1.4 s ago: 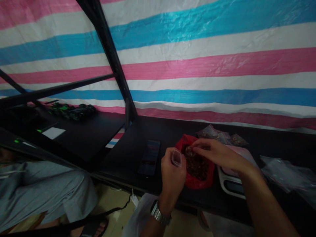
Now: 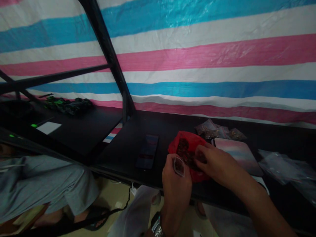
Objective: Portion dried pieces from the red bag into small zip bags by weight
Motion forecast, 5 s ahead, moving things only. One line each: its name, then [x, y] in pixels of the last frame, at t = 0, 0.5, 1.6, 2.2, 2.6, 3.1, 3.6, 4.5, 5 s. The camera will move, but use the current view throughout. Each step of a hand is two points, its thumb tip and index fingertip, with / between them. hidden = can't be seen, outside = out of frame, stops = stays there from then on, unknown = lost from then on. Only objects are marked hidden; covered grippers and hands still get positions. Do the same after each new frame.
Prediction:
small clear zip bag of dried pieces: [178, 167] [166, 159] [208, 207] [200, 202] [185, 158] [183, 159] [182, 160] [196, 150] [233, 142]
small clear plastic scoop cup: [200, 157] [189, 154] [203, 158] [201, 154] [195, 148] [189, 152] [189, 147] [193, 150] [195, 152]
left hand: [185, 163]/[183, 162] [176, 154]/[172, 156] [222, 203]/[217, 202] [204, 180]/[203, 182] [194, 152]/[189, 152] [192, 153]/[188, 150] [192, 152]/[185, 150] [178, 145]/[195, 149] [206, 154]/[215, 166]
right hand: [196, 159]/[196, 159] [185, 151]/[187, 154] [205, 159]/[200, 158] [204, 147]/[200, 151] [199, 142]/[195, 144] [187, 156]/[182, 151] [190, 142]/[189, 139] [210, 144]/[206, 146] [249, 132]/[248, 137]

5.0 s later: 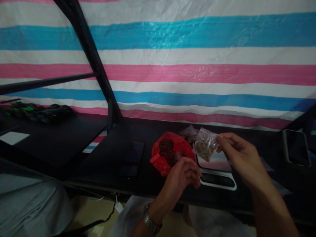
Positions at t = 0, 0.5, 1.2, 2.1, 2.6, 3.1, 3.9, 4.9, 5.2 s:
small clear zip bag of dried pieces: [205, 145] [215, 156] [215, 156] [213, 154] [176, 172] [152, 160] [155, 146] [159, 153] [158, 153]
small clear plastic scoop cup: [178, 157] [178, 157] [178, 157] [178, 157] [179, 156] [172, 145] [172, 145] [168, 146] [165, 147]
left hand: [184, 156]/[193, 167] [188, 159]/[195, 171] [189, 163]/[196, 170] [196, 170]/[198, 169] [196, 171]/[188, 177] [157, 155]/[156, 155] [161, 146]/[159, 141] [163, 152]/[163, 149] [164, 151]/[163, 148]
right hand: [215, 135]/[217, 139] [231, 142]/[227, 141] [228, 140]/[220, 143] [213, 144]/[211, 146] [183, 159]/[180, 157] [169, 150]/[172, 150] [169, 145]/[167, 144] [164, 149]/[162, 147] [162, 150]/[161, 146]

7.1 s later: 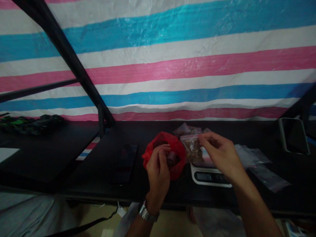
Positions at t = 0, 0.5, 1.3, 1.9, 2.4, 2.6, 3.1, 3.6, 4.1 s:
small clear zip bag of dried pieces: [193, 149] [208, 154] [208, 154] [208, 153] [184, 154] [173, 160] [167, 158] [168, 157] [166, 155]
left hand: [161, 149]/[170, 149] [161, 151]/[169, 156] [161, 155]/[169, 159] [157, 157]/[166, 161] [179, 157]/[179, 152] [170, 156]/[183, 160] [163, 155]/[162, 152] [161, 152]/[168, 151] [148, 155]/[153, 153]
right hand: [198, 137]/[197, 141] [222, 139]/[219, 139] [220, 138]/[215, 139] [208, 142]/[203, 142] [189, 143]/[186, 146] [169, 146]/[164, 145] [168, 144]/[166, 142] [169, 145]/[167, 139] [169, 143]/[170, 135]

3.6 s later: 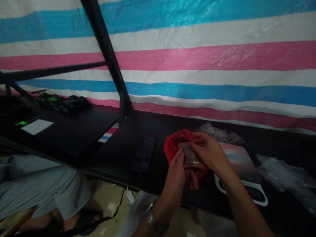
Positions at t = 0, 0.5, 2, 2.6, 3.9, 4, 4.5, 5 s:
small clear zip bag of dried pieces: [190, 155] [194, 154] [208, 153] [206, 152] [204, 155] [206, 157] [194, 162] [205, 169]
left hand: [184, 149]/[188, 149] [172, 150]/[175, 148] [180, 160]/[186, 153] [179, 159]/[180, 159] [187, 165]/[193, 156] [192, 158]/[189, 147] [184, 152]/[186, 152] [187, 161]/[195, 156]
right hand: [191, 143]/[189, 136] [197, 141]/[198, 133] [210, 141]/[209, 134] [208, 141]/[208, 135] [205, 141]/[205, 130] [208, 141]/[207, 131] [191, 146]/[188, 137] [202, 151]/[197, 144]

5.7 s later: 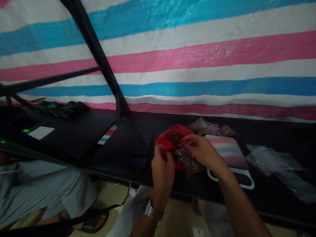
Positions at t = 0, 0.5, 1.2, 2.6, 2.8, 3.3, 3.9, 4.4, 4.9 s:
small clear zip bag of dried pieces: [188, 161] [185, 160] [179, 162] [228, 151] [227, 154] [224, 153] [223, 152] [221, 148] [187, 156]
left hand: [166, 151]/[167, 148] [168, 158]/[171, 157] [167, 152]/[172, 161] [177, 163]/[181, 164] [192, 173]/[200, 176] outside [253, 225]/outside [205, 157]/[202, 147] [183, 150]/[187, 149]
right hand: [185, 145]/[181, 142] [180, 145]/[177, 140] [179, 146]/[173, 140] [231, 140]/[237, 133] [237, 141]/[237, 135] [246, 138]/[239, 136] [228, 142]/[224, 140] [226, 137]/[226, 140] [177, 136]/[175, 134]

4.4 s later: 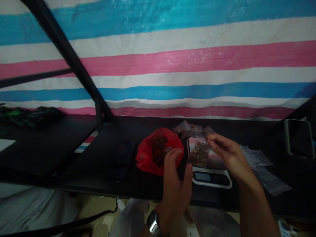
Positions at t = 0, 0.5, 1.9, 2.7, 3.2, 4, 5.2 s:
small clear zip bag of dried pieces: [199, 152] [168, 162] [202, 150] [205, 154] [204, 153] [171, 158] [165, 156]
left hand: [185, 162]/[182, 152] [164, 157]/[171, 154] [180, 166]/[184, 156] [176, 171]/[184, 165] [168, 173]/[178, 170] [165, 154]/[177, 157] [161, 155]/[163, 150]
right hand: [204, 141]/[204, 143] [159, 141]/[157, 140] [212, 140]/[214, 139] [223, 138]/[217, 138] [214, 141]/[210, 141] [164, 140]/[165, 138] [161, 142]/[165, 138]

